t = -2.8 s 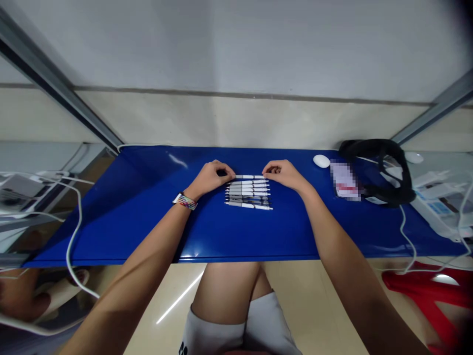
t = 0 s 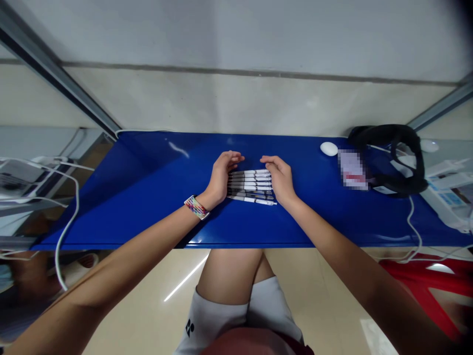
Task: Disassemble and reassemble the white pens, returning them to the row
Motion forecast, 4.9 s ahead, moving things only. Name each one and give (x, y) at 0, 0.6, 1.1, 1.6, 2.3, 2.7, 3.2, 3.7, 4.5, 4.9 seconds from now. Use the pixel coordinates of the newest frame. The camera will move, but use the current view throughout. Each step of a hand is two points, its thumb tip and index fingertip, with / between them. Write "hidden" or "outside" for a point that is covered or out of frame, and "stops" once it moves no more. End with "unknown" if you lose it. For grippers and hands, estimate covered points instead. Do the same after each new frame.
white pen with grey grip: (252, 200) (252, 200) (248, 205) (255, 175) (251, 146) (250, 147) (248, 143) (248, 145) (252, 139) (253, 138)
left hand: (231, 150)/(240, 157) (227, 151)/(232, 158) (228, 153)/(234, 159) (227, 136)/(235, 148) (241, 149)/(241, 148) (236, 144)/(236, 154) (238, 143)/(236, 144) (232, 137)/(230, 160) (227, 140)/(227, 142) (225, 137)/(224, 147)
right hand: (267, 163)/(261, 162) (262, 189)/(255, 189) (258, 209)/(252, 205) (264, 176)/(264, 174) (263, 145)/(263, 143) (262, 146)/(262, 144) (264, 144)/(263, 143) (265, 144)/(264, 142) (275, 139)/(275, 140) (280, 139)/(279, 139)

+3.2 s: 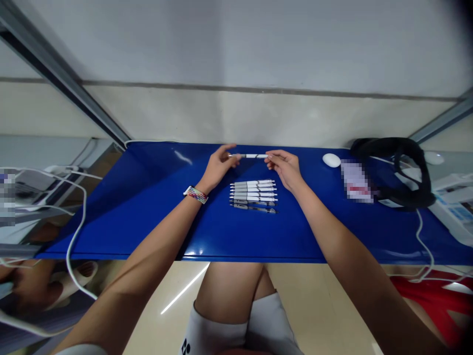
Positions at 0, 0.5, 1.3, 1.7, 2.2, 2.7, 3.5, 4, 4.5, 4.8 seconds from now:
left hand: (242, 154)/(240, 155) (236, 149)/(234, 170) (231, 151)/(231, 153) (229, 148)/(228, 158) (230, 149)/(229, 158) (231, 149)/(229, 158) (237, 153)/(235, 163) (238, 155)/(239, 152) (241, 159)/(240, 148) (242, 160)/(240, 148)
right hand: (267, 156)/(266, 154) (268, 155)/(267, 153) (278, 150)/(278, 151) (283, 151)/(282, 150) (285, 150)/(283, 150) (284, 150)/(284, 151) (269, 157)/(268, 156) stops

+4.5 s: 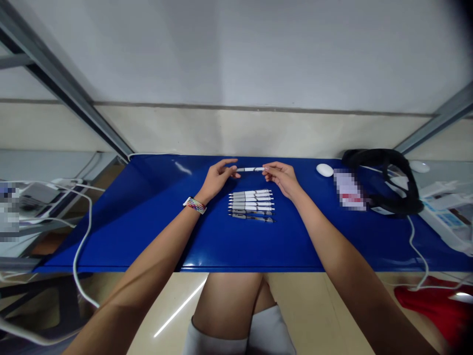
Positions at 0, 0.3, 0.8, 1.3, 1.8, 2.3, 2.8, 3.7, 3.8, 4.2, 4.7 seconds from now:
left hand: (239, 170)/(239, 160) (240, 172)/(238, 160) (241, 174)/(239, 171) (239, 171)/(236, 168) (239, 171)/(236, 167) (240, 172)/(238, 168) stops
right hand: (264, 168)/(264, 167) (264, 168)/(263, 167) (265, 168)/(264, 167) (271, 163)/(268, 160) (272, 163)/(266, 159) (274, 157)/(270, 161) (273, 157)/(269, 160) (274, 162)/(271, 161) stops

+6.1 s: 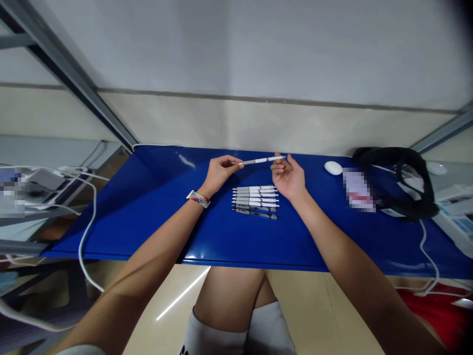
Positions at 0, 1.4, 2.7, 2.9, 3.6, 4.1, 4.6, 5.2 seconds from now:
white pen with grey grip: (262, 161) (262, 160) (255, 171) (255, 177) (255, 183) stops
left hand: (245, 165)/(242, 164) (245, 166)/(241, 164) (242, 172)/(241, 165) (242, 178)/(242, 178) (240, 185)/(241, 187) (240, 186)/(241, 187) (241, 180)/(242, 185) (220, 162)/(223, 155)
right hand: (283, 153)/(281, 153) (284, 154)/(281, 153) (268, 172)/(268, 171) (268, 178)/(268, 178) (269, 182)/(268, 184) (268, 182)/(267, 184) (268, 179)/(267, 182) (283, 168)/(282, 163)

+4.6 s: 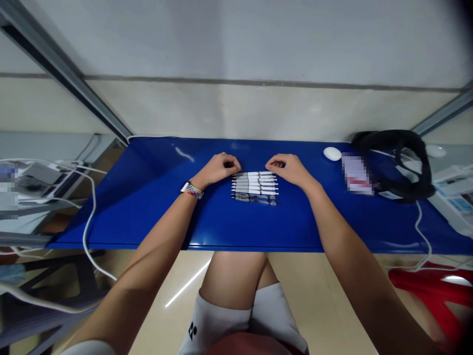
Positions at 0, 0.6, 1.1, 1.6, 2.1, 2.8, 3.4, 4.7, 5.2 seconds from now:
left hand: (239, 169)/(241, 173) (218, 152)/(220, 144) (224, 157)/(221, 146) stops
right hand: (267, 167)/(266, 170) (282, 156)/(280, 151) stops

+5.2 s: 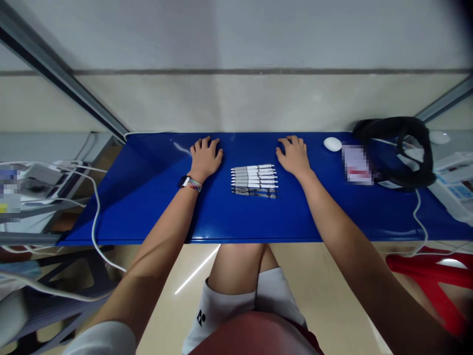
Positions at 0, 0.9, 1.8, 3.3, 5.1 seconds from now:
left hand: (222, 151)/(219, 140) (222, 151)/(219, 140) (220, 149)/(218, 140) (220, 158)/(230, 153) (220, 175)/(229, 169)
right hand: (279, 148)/(279, 141) (278, 148)/(278, 141) (281, 150)/(275, 149) (280, 161)/(273, 153) (254, 200)/(245, 197)

